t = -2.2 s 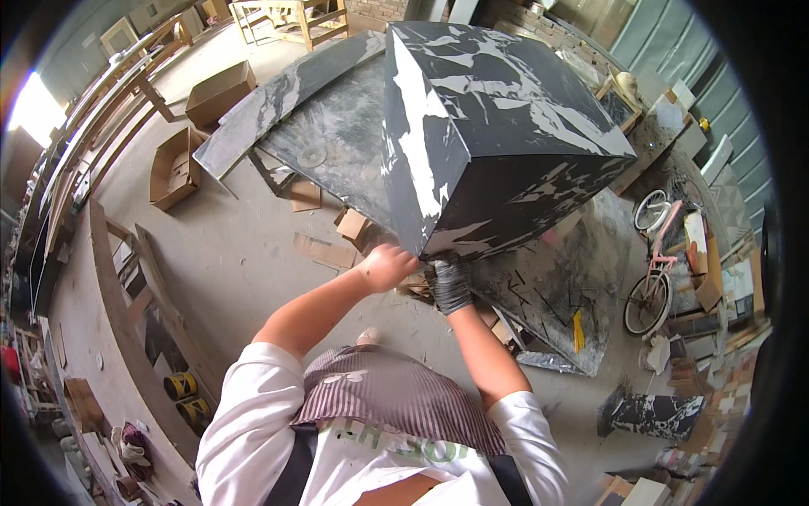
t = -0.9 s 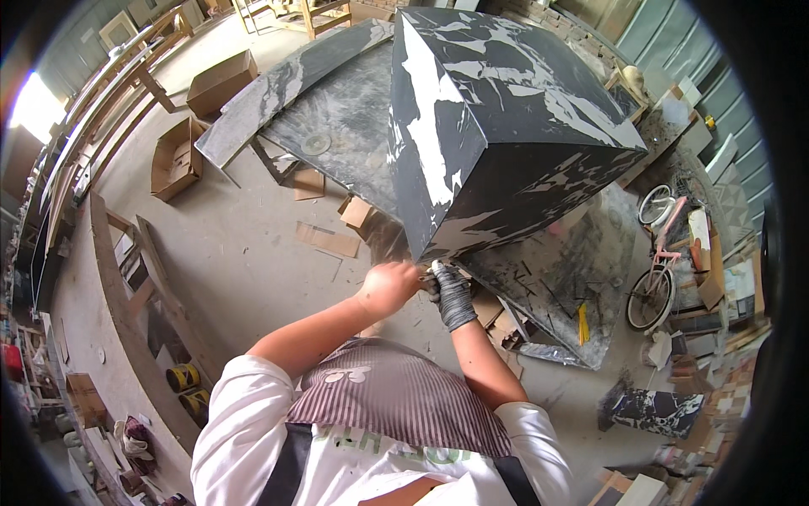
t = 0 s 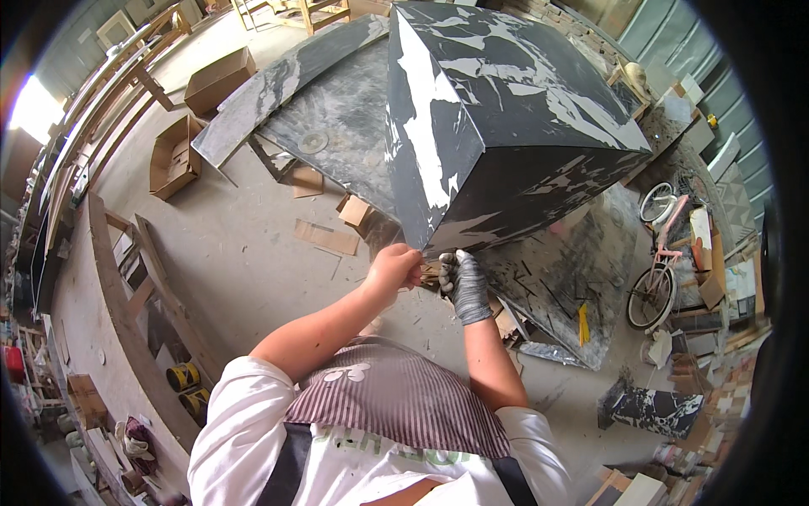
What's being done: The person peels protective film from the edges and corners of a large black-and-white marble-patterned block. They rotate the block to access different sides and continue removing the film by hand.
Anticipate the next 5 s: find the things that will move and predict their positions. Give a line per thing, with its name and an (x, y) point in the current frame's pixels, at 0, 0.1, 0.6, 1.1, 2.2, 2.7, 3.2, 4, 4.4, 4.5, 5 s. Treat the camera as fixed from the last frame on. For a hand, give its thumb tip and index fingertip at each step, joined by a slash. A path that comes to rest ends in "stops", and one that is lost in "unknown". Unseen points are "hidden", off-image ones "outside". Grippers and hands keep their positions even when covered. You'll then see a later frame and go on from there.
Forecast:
small thin scraper blade: (431, 262) (431, 260) (434, 252) (429, 259) (424, 264) (421, 268) (422, 271) (417, 274) (416, 276) (415, 276) (413, 304)
left hand: (416, 253)/(418, 261) (419, 250)/(421, 259) (421, 250)/(424, 254) (416, 254)/(420, 257) (407, 259)/(413, 269) (412, 261)/(413, 264) (411, 263)/(416, 268) (408, 273)/(409, 274) (406, 274)/(407, 276) (405, 273)/(406, 276) (403, 302)/(402, 308)
right hand: (455, 247)/(441, 259) (449, 244)/(438, 257) (437, 250)/(436, 256) (435, 248)/(428, 255) (434, 255)/(428, 263) (427, 262)/(420, 269) (424, 268)/(418, 274) (422, 268)/(417, 275) (420, 269)/(415, 277) (418, 271)/(414, 278) (412, 307)/(417, 297)

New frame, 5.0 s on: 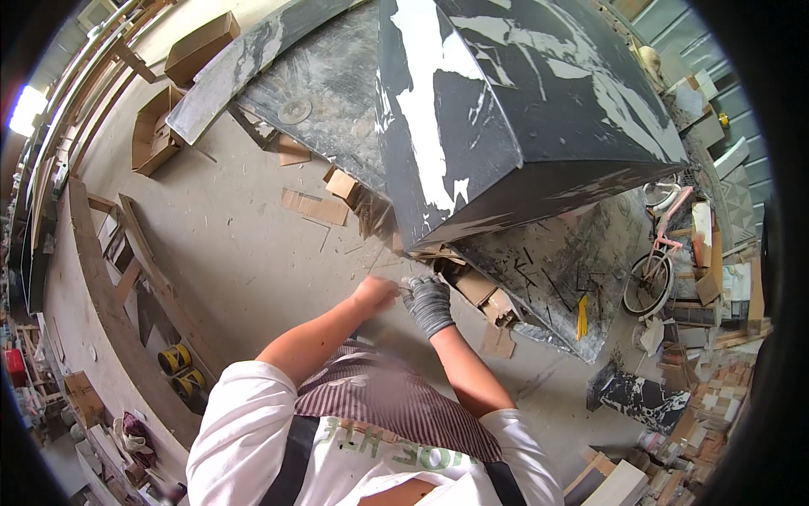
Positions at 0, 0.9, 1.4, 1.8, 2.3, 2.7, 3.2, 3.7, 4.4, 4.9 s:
black-and-white marble-patterned block: (516, 116) (516, 116) (516, 116) (516, 116) (516, 116) (516, 116) (516, 116) (516, 116) (542, 96) (458, 67)
small thin scraper blade: (404, 287) (448, 314) (457, 364) (462, 396) hidden hidden hidden hidden hidden (596, 167)
left hand: (394, 285)/(393, 292) (415, 228)/(412, 239) (437, 242)/(405, 169) (396, 296)/(396, 289) (492, 82)/(456, 2) (395, 275)/(394, 257) outside (504, 368)/(515, 356) (483, 178)/(447, 61) (334, 46)/outside
right hand: (404, 291)/(410, 280) (447, 324)/(449, 321) (443, 393)/(442, 392) (456, 402)/(453, 401) (458, 383)/(457, 383) (458, 359)/(456, 358) (456, 329)/(453, 329) (452, 324)/(450, 323) (622, 212)/(619, 203) (579, 169)/(563, 169)

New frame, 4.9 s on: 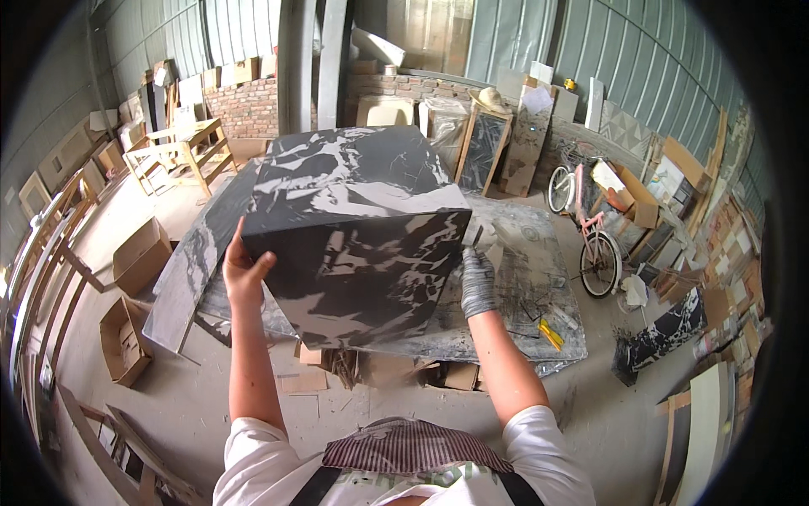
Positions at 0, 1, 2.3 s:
black-and-white marble-patterned block: (354, 234) (317, 240) (344, 224)
small thin scraper blade: (477, 237) hidden (284, 232)
left hand: (274, 256)/(245, 218) (260, 225)/(249, 207) (275, 240)/(281, 254)
right hand: (466, 247)/(457, 254) (495, 238)/(484, 240) (292, 227)/(287, 221)

